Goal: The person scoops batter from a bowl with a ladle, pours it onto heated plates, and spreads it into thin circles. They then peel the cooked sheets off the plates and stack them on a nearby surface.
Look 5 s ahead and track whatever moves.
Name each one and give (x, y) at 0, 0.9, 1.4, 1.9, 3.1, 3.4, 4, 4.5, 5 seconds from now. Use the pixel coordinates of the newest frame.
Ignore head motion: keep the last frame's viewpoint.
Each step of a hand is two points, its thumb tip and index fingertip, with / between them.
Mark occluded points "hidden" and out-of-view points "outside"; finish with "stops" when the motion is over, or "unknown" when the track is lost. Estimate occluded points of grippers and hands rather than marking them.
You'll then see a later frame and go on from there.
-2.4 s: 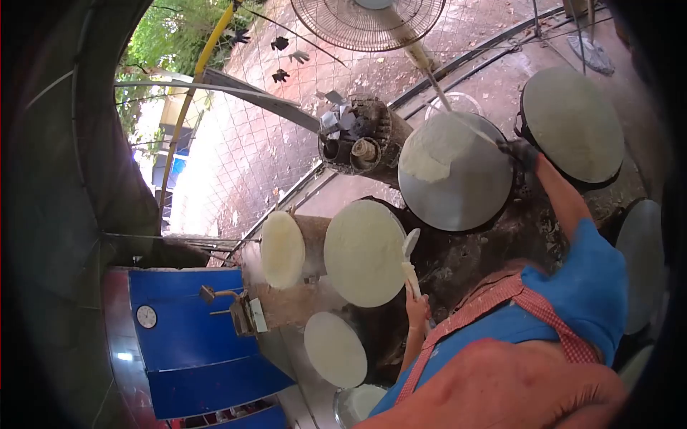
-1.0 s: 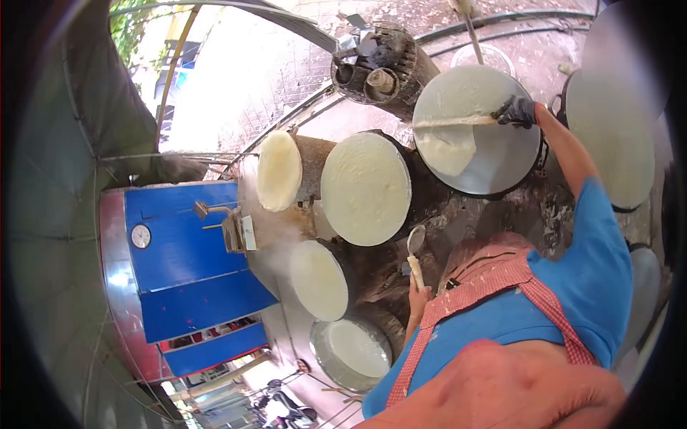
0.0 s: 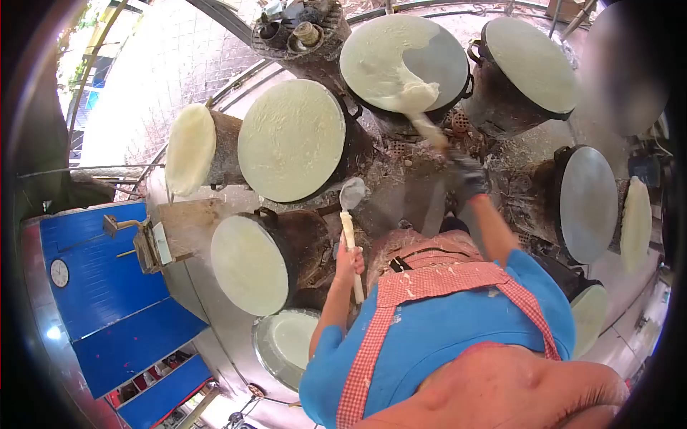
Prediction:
metal ladle with pale handle: (349, 233) (363, 229) (393, 204) (385, 203) (387, 105) (377, 142) (367, 286) (334, 377) (339, 374)
long flat wooden batter spreader: (426, 129) (409, 115) (471, 89) (434, 86) (466, 99) (439, 114) (384, 190) (317, 338) (345, 359)
left hand: (361, 251)/(346, 231) (362, 254)/(368, 268) (391, 223)/(395, 235) (385, 224)/(385, 231) (400, 103)/(392, 106) (394, 146)/(390, 149) (369, 292)/(373, 299) (344, 382)/(336, 376) (339, 373)/(340, 375)
right hand: (461, 165)/(457, 158) (455, 143)/(457, 136) (488, 111)/(486, 106) (455, 97)/(458, 89) (482, 126)/(482, 121) (477, 151)/(477, 146) (439, 215)/(436, 207) (332, 328)/(330, 322) (363, 357)/(362, 349)

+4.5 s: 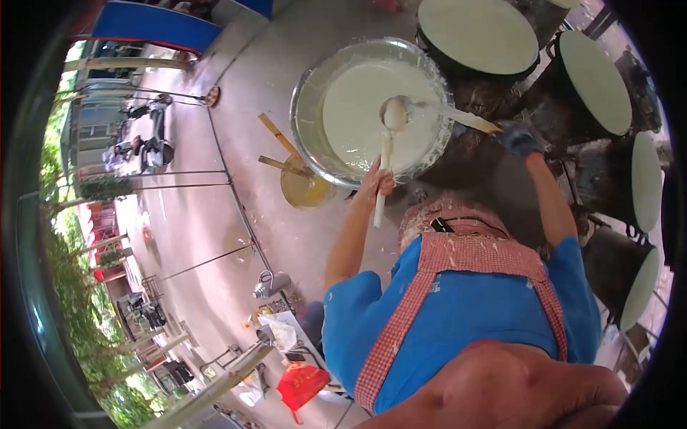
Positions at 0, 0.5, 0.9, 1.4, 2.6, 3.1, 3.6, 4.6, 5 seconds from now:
metal ladle with pale handle: (386, 153) (371, 159) (227, 101) (341, 87) (578, 366) (604, 361) hidden hidden hidden
long flat wooden batter spreader: (462, 117) (415, 161) (368, 50) (449, 133) (549, 393) (547, 386) (567, 368) (553, 373) (567, 374)
left hand: (388, 170)/(386, 156) (374, 159)/(369, 162) (232, 102)/(234, 96) (339, 84)/(329, 96) (574, 365)/(578, 369) (599, 362)/(601, 362) unknown
right hand: (495, 135)/(498, 132) (447, 183)/(456, 178) (427, 108)/(434, 85) (473, 174)/(477, 167) (531, 385)/(529, 388) (540, 379)/(537, 379) (552, 367)/(550, 368) (534, 380)/(537, 381) (538, 383)/(544, 382)

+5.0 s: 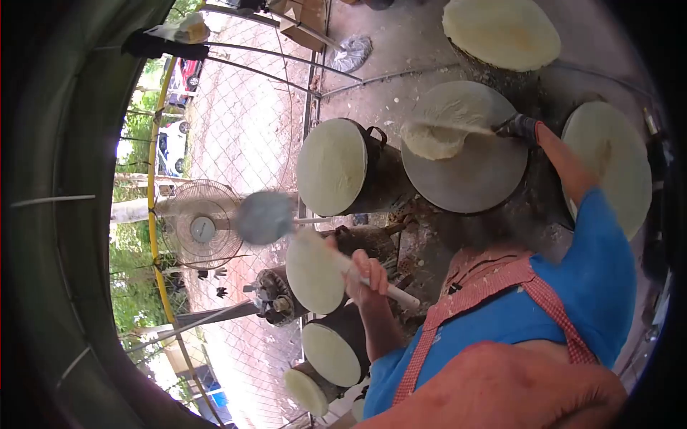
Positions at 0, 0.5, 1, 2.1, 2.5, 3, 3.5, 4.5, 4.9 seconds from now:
metal ladle with pale handle: (327, 254) (411, 282) (418, 294) (403, 304) (390, 306) (390, 319) (413, 296) (401, 294) (403, 283)
long flat wooden batter spreader: (459, 127) (451, 152) (461, 167) (551, 201) (468, 225) (503, 195) (501, 166) (484, 184) (496, 161)
left hand: (358, 268)/(339, 246) (416, 291)/(416, 289) (425, 309)/(423, 304) (404, 312)/(403, 315) (387, 319)/(391, 315) (390, 332)/(392, 341) (408, 308)/(405, 318) (399, 306)/(395, 314) (399, 290)/(396, 298)
right hand: (509, 137)/(499, 135) (508, 141)/(501, 140) (515, 145)/(508, 145) (591, 223)/(593, 226) (489, 259)/(494, 250) (517, 236)/(521, 227) (528, 210)/(532, 202) (516, 206)/(513, 202) (525, 186)/(525, 179)

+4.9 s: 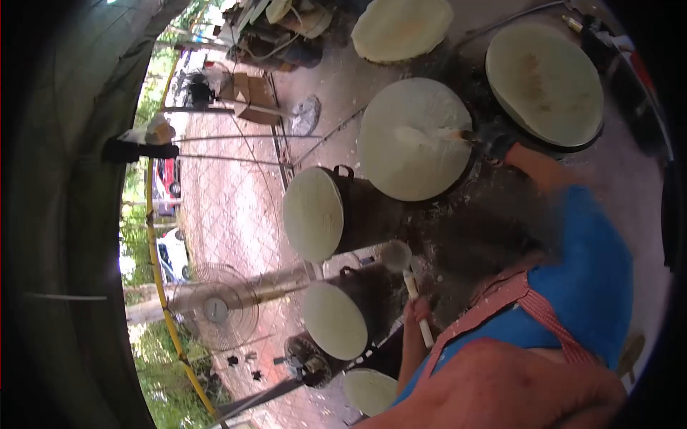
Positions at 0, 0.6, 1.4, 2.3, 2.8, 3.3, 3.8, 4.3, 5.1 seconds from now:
metal ladle with pale handle: (412, 290) (417, 201) (447, 274) (426, 272) (431, 244) (430, 273) (452, 364) (560, 409) (582, 418)
long flat wooden batter spreader: (440, 133) (465, 164) (478, 199) (458, 26) outside (431, 120) (396, 288) (488, 405) (564, 406)
thin round cooked sheet with browned centre: (544, 84) (544, 84) (544, 84) (491, 8) (394, 12) (391, 30) stops
left hand: (411, 297)/(412, 307) (424, 197)/(422, 203) (447, 277)/(453, 269) (429, 278)/(426, 290) (433, 247)/(435, 258) (432, 274)/(432, 271) (456, 359)/(460, 360) (565, 403)/(563, 404) (580, 418)/(584, 416)
right hand: (477, 139)/(475, 133) (502, 181)/(498, 169) (535, 221)/(539, 207) outside outside (433, 18)/(431, 14) (409, 240)/(409, 239) (469, 381)/(467, 382) (563, 396)/(556, 395)

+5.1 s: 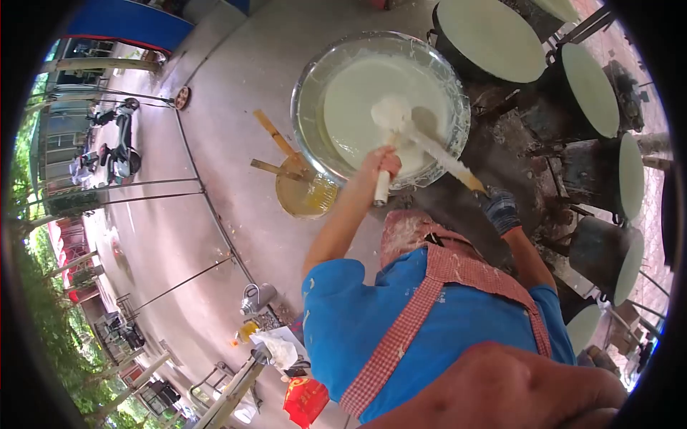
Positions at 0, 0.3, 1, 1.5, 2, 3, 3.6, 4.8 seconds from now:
metal ladle with pale handle: (389, 148) (344, 62) (568, 232) (513, 396) (502, 398) (529, 358) (531, 353) (520, 323)
long flat wooden batter spreader: (443, 159) (484, 50) (551, 241) (447, 416) (455, 422) (471, 405) (457, 401) (484, 384)
left hand: (392, 146)/(387, 152) (366, 74)/(357, 60) (557, 237)/(546, 238) (507, 392)/(509, 393) (500, 392)/(504, 402) (526, 351)/(531, 361) (521, 352)/(532, 349) (508, 327)/(518, 319)
right hand: (476, 193)/(483, 189) (534, 141)/(541, 125) (513, 295)/(517, 292) (421, 408)/(418, 411) (445, 402)/(444, 403) (463, 398)/(463, 392) (451, 398)/(451, 395) (453, 402)/(457, 398)

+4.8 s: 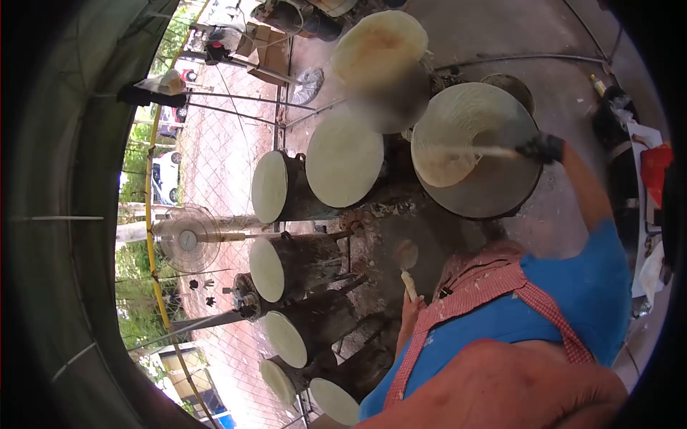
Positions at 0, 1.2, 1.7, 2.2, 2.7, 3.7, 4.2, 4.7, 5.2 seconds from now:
metal ladle with pale handle: (410, 285) (386, 303) (372, 330) (391, 318) (418, 299) (393, 305) (416, 231) (412, 264) (353, 302)
long flat wooden batter spreader: (472, 151) (501, 233) (474, 224) (501, 223) (533, 161) (518, 166) (530, 184) (471, 226) (414, 202)
left hand: (423, 297)/(412, 285) (391, 315)/(389, 304) (372, 342)/(374, 347) (389, 331)/(388, 339) (412, 310)/(409, 319) (392, 313)/(388, 321) (418, 232)/(418, 240) (416, 265)/(416, 269) (360, 312)/(360, 304)
right hand: (521, 136)/(514, 138) (510, 270)/(510, 261) (495, 252)/(498, 245) (513, 241)/(516, 234) (544, 202)/(545, 199) (538, 188)/(540, 187) (539, 225)/(541, 212) (498, 275)/(501, 261) (451, 230)/(451, 224)

